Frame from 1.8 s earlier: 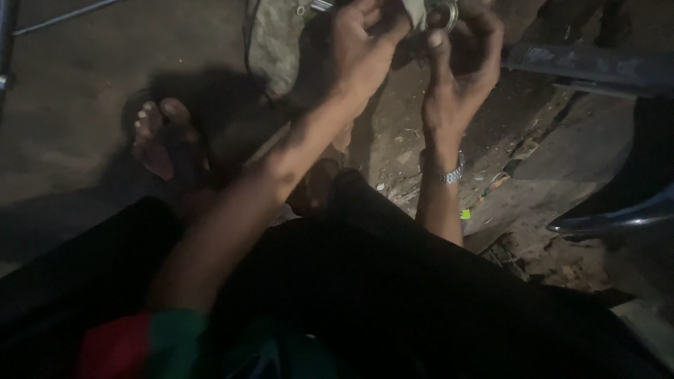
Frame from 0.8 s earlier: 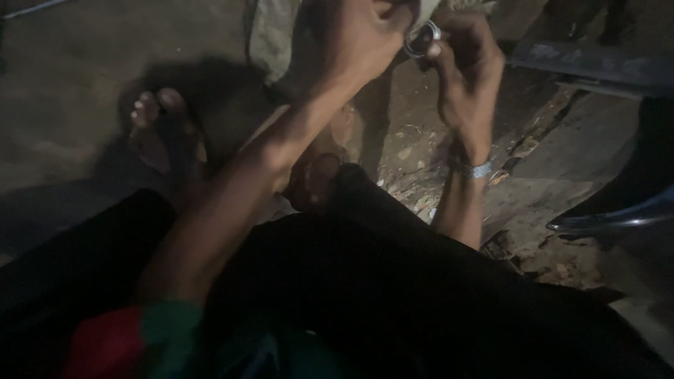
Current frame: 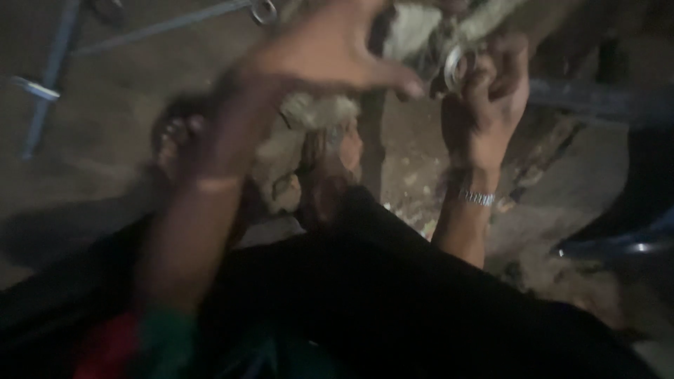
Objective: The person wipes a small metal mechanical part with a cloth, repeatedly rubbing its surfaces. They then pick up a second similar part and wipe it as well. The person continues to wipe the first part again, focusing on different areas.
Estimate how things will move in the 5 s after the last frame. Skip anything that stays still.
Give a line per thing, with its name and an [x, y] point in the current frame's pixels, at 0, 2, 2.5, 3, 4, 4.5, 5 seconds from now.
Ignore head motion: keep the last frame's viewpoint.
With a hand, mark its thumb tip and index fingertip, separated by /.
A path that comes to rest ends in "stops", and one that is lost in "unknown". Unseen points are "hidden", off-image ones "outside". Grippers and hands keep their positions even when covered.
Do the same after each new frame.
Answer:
small shiny metal ring: [456, 66] hidden [555, 16] [526, 34] [462, 72] stops
stained off-white rag: [432, 32] outside stops
grey-olive cloth: [290, 132] [290, 132] [290, 132] [290, 132] [343, 106] [446, 66] [392, 32]
right hand: [487, 76]/[493, 48] [500, 12]/[518, 12] [536, 6]/outside [504, 2]/outside [406, 71]/[374, 67] [487, 51]/[473, 19] [443, 53]/[421, 30]

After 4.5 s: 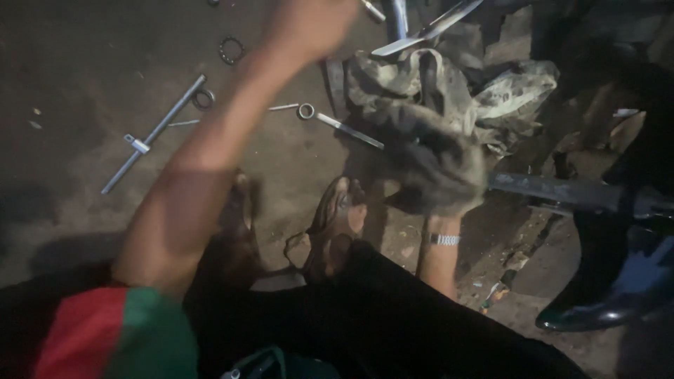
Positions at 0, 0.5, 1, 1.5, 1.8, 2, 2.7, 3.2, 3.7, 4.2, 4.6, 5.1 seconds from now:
grey-olive cloth: [432, 156] [397, 131] [444, 146] [436, 153] [432, 160] [434, 160] [423, 169] [427, 167] [462, 174] [383, 99] [365, 48] [370, 108]
steering stem with white plate bracket: [421, 19] [421, 19] [421, 19] outside outside outside outside outside outside [276, 55] [295, 24] [323, 67]
right hand: [466, 153]/[455, 130] [434, 153]/[416, 135] [480, 151]/[464, 129] [489, 176]/[455, 137] [488, 182]/[452, 148] [489, 181]/[453, 148] [474, 185]/[439, 161] [476, 184]/[442, 160] [506, 208]/[498, 178] [352, 127]/[377, 100] [364, 76]/[364, 55] [396, 96]/[406, 51]

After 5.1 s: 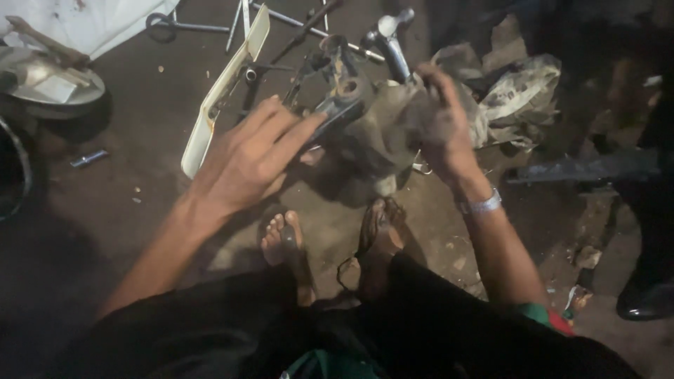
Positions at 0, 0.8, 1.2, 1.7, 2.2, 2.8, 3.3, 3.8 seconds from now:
grey-olive cloth: [388, 132] [478, 134] [539, 135] [407, 92] [394, 139] [386, 131] [385, 129] [350, 180]
steering stem with white plate bracket: [329, 97] [264, 47] [210, 14] [322, 100] [343, 116] [343, 108] [353, 101] [340, 112]
left hand: [306, 154]/[320, 115] [247, 101]/[232, 61] [197, 80]/[167, 35] [285, 155]/[299, 106] [326, 176]/[337, 115] [343, 152]/[346, 115] [329, 137]/[323, 89] [367, 150]/[357, 88]
right hand: [407, 116]/[407, 79] [449, 147]/[448, 132] [545, 134]/[546, 112] [385, 120]/[380, 103] [378, 168]/[364, 136] [367, 154]/[357, 139] [375, 163]/[355, 140] [363, 202]/[346, 197]

